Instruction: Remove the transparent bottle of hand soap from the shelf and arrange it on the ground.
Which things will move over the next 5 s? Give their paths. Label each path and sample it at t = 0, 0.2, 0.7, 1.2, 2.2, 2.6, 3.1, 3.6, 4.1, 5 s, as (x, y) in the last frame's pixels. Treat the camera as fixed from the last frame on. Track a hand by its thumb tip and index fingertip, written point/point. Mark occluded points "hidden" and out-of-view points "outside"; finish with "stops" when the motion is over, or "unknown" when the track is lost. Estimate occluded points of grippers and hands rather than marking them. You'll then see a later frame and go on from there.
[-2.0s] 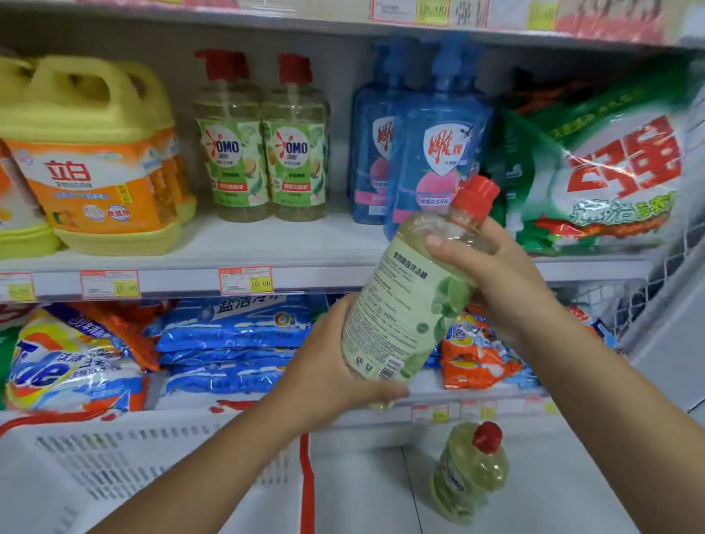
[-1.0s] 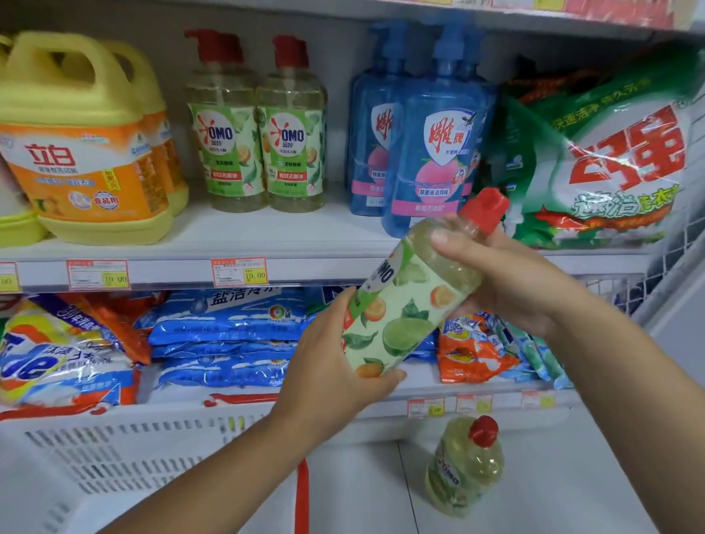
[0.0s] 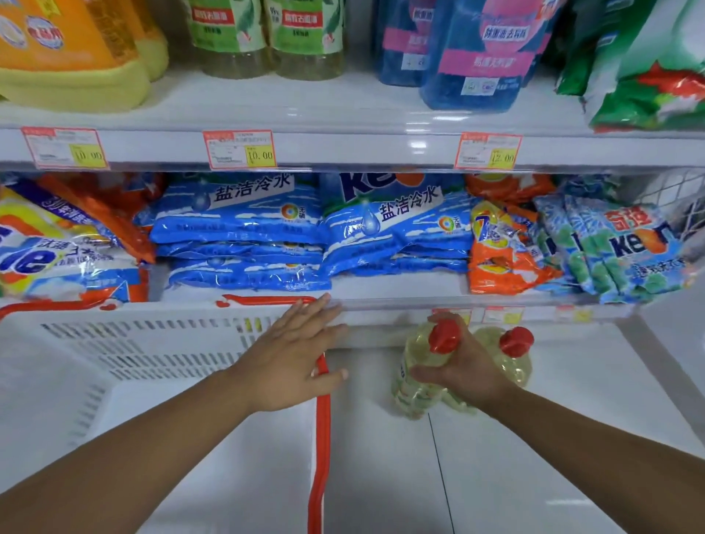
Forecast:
clear OMO soap bottle with red pump: (305, 28) (305, 28) (305, 28) outside outside (382, 151) (481, 177) (470, 227) (477, 209) (494, 284)
left hand: (349, 373)/(354, 317) (346, 369)/(354, 317) (350, 244)/(352, 216) (303, 127)/(282, 116) (284, 119)/(227, 55) (390, 264)/(360, 192) (454, 343)/(416, 208) (444, 338)/(426, 254) (438, 313)/(427, 242) (470, 392)/(441, 266)
right hand: (411, 374)/(427, 323) (408, 378)/(426, 329) (414, 281)/(408, 250) (291, 25)/outside outside (393, 91)/(454, 29) (513, 112)/(510, 57) (520, 140)/(494, 81) (581, 113)/(502, 85) (511, 256)/(498, 219)

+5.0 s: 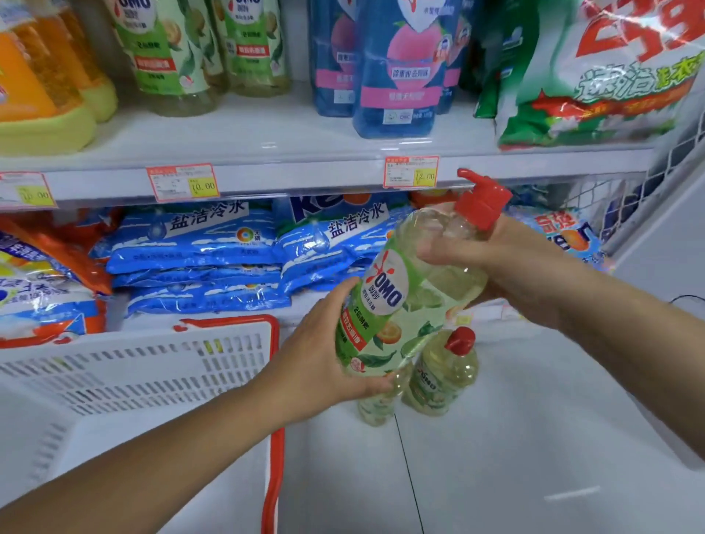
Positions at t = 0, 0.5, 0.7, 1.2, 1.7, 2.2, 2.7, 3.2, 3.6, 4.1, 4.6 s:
clear OMO soap bottle with red pump: (413, 288) (332, 382) (325, 380) (324, 395) (333, 398) stops
clear OMO soap bottle with red pump: (163, 46) (163, 46) (163, 46) (163, 46) (163, 46) (147, 11) (160, 2) (257, 174) (338, 208) (367, 222) (391, 239)
left hand: (400, 388)/(370, 276) (284, 407)/(286, 344) (279, 408)/(280, 343) (280, 390)/(284, 337) (217, 188)/(196, 149) (191, 158)/(180, 148) (183, 153)/(165, 136) (279, 278)/(254, 206) (329, 311)/(297, 204) (355, 322)/(320, 213) (374, 321)/(351, 243)
right hand: (409, 263)/(411, 231) (305, 388)/(326, 330) (299, 388)/(318, 335) (287, 388)/(318, 340) (285, 158)/(278, 122) (125, 37)/(167, 3) (125, 3)/outside (208, 176)/(267, 119) (330, 152)/(368, 92) (380, 182)/(391, 123) (401, 216)/(408, 138)

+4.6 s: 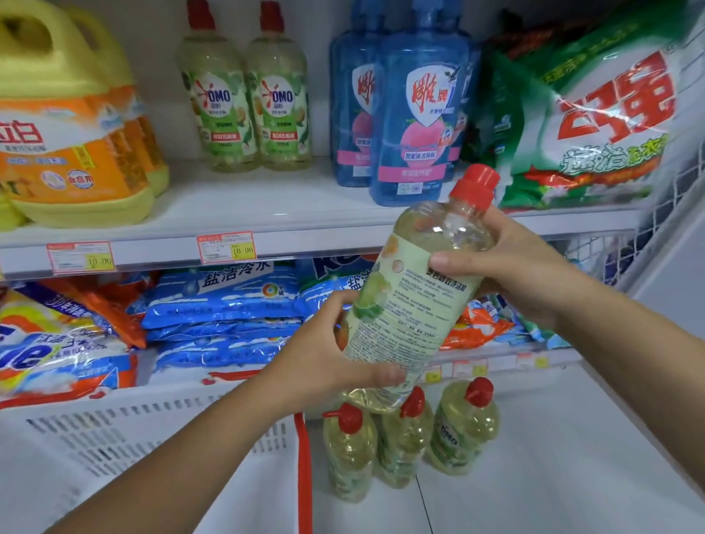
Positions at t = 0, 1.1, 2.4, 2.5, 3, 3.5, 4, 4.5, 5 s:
clear OMO soap bottle with red pump: (416, 297) (539, 297) (534, 427) stops
clear OMO soap bottle with red pump: (279, 97) (279, 97) (279, 97) (279, 97) (279, 97) (279, 98) (275, 110) (274, 115) (381, 198)
left hand: (402, 371)/(378, 299) (518, 389)/(495, 303) (480, 417)/(480, 360) (478, 387)/(478, 337) (264, 191)/(247, 173) (240, 199)/(240, 208) (239, 200)/(240, 206) (281, 199)/(265, 165) (376, 311)/(337, 221)
right hand: (427, 279)/(426, 213) (541, 280)/(526, 261) (540, 420)/(531, 370) (539, 368)/(537, 340) (316, 164)/(308, 142) (264, 135)/(298, 105) (252, 141)/(294, 107) (258, 135)/(268, 127) (391, 135)/(429, 121)

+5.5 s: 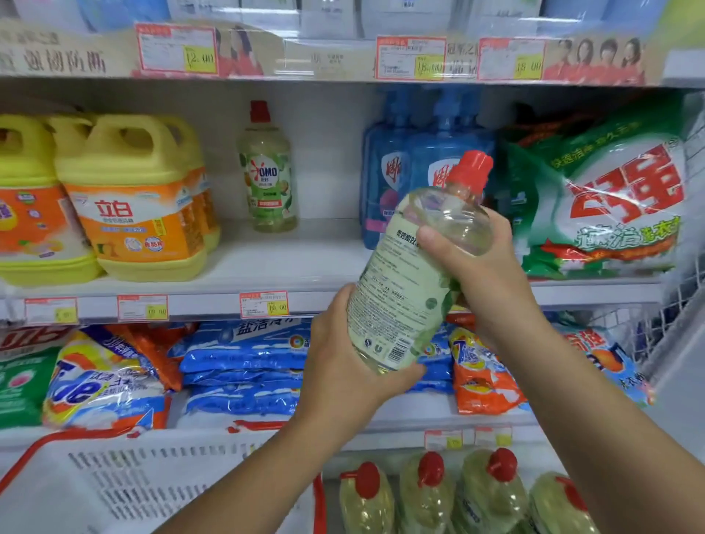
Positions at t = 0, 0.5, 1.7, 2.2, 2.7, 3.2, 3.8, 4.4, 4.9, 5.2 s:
clear OMO soap bottle with red pump: (416, 275) (402, 295) (375, 296) (324, 212) (307, 196) (320, 188) (320, 175) (319, 169) stops
left hand: (429, 374)/(372, 286) (395, 373)/(373, 324) (371, 368)/(351, 312) (330, 285)/(296, 226) (272, 270)/(249, 226) (275, 271)/(265, 271) (265, 266)/(261, 273) stops
right hand: (421, 233)/(457, 204) (405, 242)/(453, 201) (359, 292)/(403, 237) (291, 242)/(332, 198) (274, 217)/(322, 181) (305, 210)/(333, 179) (315, 191)/(334, 170) (275, 200)/(281, 182) (255, 198)/(276, 177) (245, 203)/(276, 182)

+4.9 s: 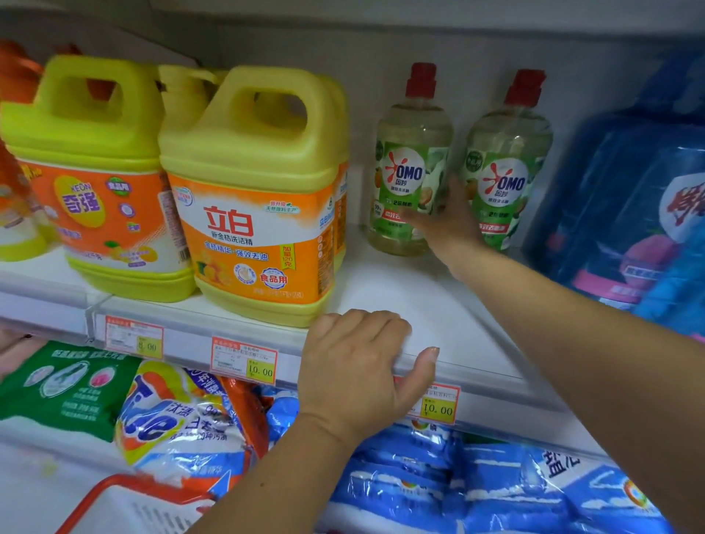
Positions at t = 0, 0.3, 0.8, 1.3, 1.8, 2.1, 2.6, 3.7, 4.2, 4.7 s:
clear OMO soap bottle with red pump: (409, 174) (411, 173) (456, 204) outside outside outside outside outside outside (531, 241)
left hand: (426, 341)/(403, 332) (425, 340)/(402, 333) (423, 343)/(397, 330) outside/(560, 389) outside outside unknown
right hand: (398, 208)/(429, 180) (383, 213)/(425, 187) (419, 209)/(468, 183) outside/(686, 309) outside unknown

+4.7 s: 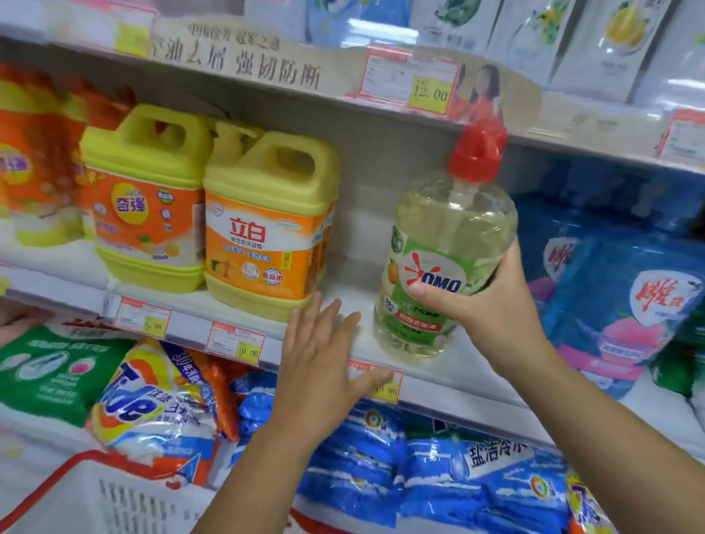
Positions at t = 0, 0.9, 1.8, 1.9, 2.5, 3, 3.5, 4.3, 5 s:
clear OMO soap bottle with red pump: outside outside outside outside outside outside outside outside (471, 275)
clear OMO soap bottle with red pump: (443, 259) (400, 231) (391, 217) stops
left hand: (398, 368)/(362, 312) (384, 362)/(362, 332) (385, 359)/(364, 332) (384, 359)/(364, 332) (381, 361)/(361, 329) outside outside outside (453, 352)/(429, 262)
right hand: (409, 296)/(462, 226) (377, 264)/(414, 249) (374, 246)/(412, 243) (374, 246)/(409, 245) (397, 258)/(401, 266) (598, 479)/(603, 486) outside outside (424, 339)/(448, 261)

